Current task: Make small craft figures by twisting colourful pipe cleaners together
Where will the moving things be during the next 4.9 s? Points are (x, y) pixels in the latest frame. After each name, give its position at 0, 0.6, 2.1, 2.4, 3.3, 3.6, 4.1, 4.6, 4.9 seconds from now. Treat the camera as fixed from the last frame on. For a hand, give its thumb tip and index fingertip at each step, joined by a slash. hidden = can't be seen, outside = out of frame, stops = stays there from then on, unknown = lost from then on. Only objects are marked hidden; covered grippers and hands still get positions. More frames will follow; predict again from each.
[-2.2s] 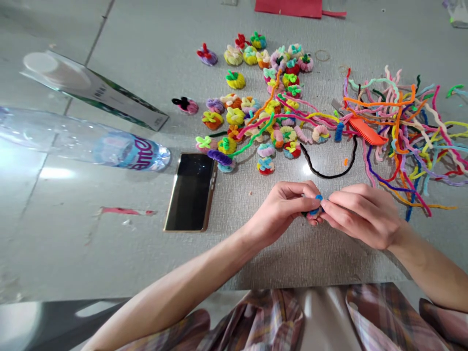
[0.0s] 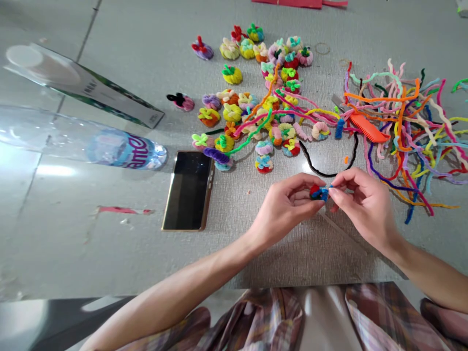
left hand: (326, 203)/(325, 190) (323, 204)/(330, 191) (317, 196)/(321, 196) (315, 197)/(321, 195) (312, 205)/(327, 194) (313, 205)/(325, 195) (315, 201)/(322, 195) (314, 202)/(319, 202) (314, 202)/(319, 205)
right hand: (328, 190)/(330, 191) (327, 195)/(324, 194) (327, 195)/(325, 206) (328, 198)/(325, 211) (326, 201)/(330, 209) (327, 200)/(331, 209) (323, 199)/(325, 207) stops

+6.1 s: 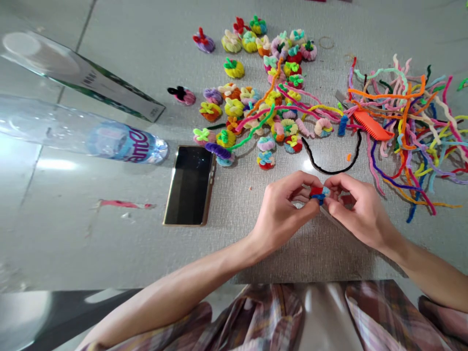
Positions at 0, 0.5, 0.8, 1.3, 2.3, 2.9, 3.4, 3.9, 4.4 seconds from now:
left hand: (312, 201)/(321, 192) (320, 199)/(318, 193) (315, 198)/(317, 194) (317, 200)/(320, 197) (317, 200)/(321, 197) (316, 200)/(322, 197) (312, 200)/(324, 195) (321, 200)/(324, 200) (328, 200)/(323, 204)
right hand: (323, 200)/(323, 195) (333, 190)/(335, 198) (327, 197)/(330, 195) (331, 196)/(329, 199) (329, 200)/(327, 202) (329, 202)/(327, 204) (330, 196)/(325, 205) (328, 197)/(334, 199) (328, 194)/(330, 202)

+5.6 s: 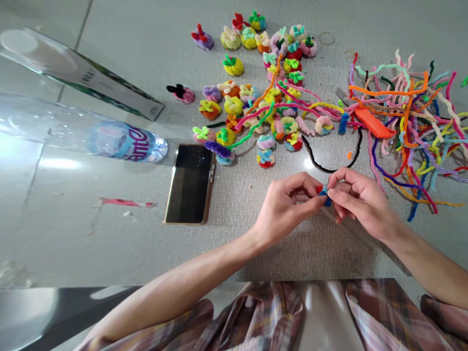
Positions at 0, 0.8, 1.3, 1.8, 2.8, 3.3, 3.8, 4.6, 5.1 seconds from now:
left hand: (329, 198)/(312, 205) (322, 200)/(311, 191) (315, 199)/(321, 198) (317, 199)/(322, 197) (327, 196)/(326, 185) (325, 191)/(323, 183) (324, 192)/(324, 187) (316, 199)/(326, 195) (318, 200)/(323, 193)
right hand: (326, 191)/(329, 194) (323, 198)/(325, 195) (324, 199)/(325, 195) (323, 200)/(332, 204) (329, 197)/(336, 202) (333, 193)/(330, 201) (332, 191)/(326, 200) (329, 195)/(325, 203) (322, 190)/(325, 191)

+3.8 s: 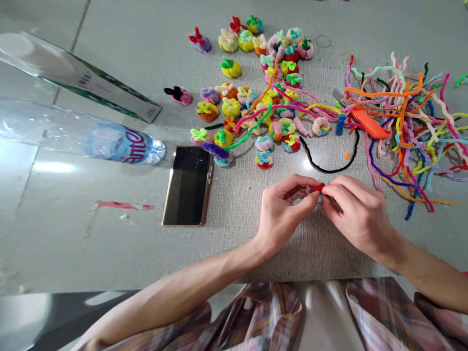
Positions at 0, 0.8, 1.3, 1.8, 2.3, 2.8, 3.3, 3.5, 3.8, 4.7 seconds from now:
left hand: (321, 192)/(322, 188) (313, 199)/(324, 195) (316, 200)/(321, 193) (324, 197)/(321, 191) (319, 199)/(320, 196) (316, 191)/(322, 184) (327, 201)/(329, 184) (325, 195)/(330, 187) (320, 194)/(330, 194) (322, 190)/(318, 194)
right hand: (330, 191)/(324, 200) (327, 195)/(323, 203) (320, 190)/(322, 191) (320, 191)/(321, 193) (317, 195)/(319, 195) (324, 187)/(322, 184) (325, 191)/(329, 191) (328, 190)/(329, 194) (330, 191)/(332, 198) (326, 190)/(327, 199)

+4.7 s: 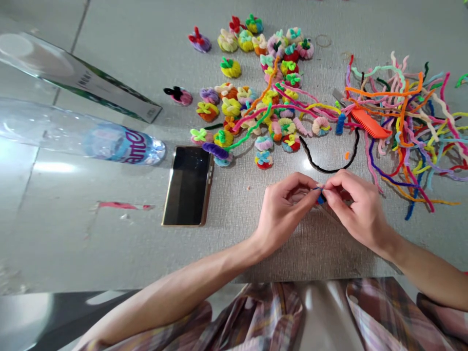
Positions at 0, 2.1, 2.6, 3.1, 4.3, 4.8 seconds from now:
small blue, red and green pipe cleaner figure: (321, 196) (322, 190) (322, 187) (318, 176) (326, 189) (328, 194)
left hand: (322, 190)/(318, 194) (326, 188)/(328, 181) (324, 181)/(328, 177) (323, 184)/(329, 166) (334, 199)/(320, 184) (338, 221)/(322, 189)

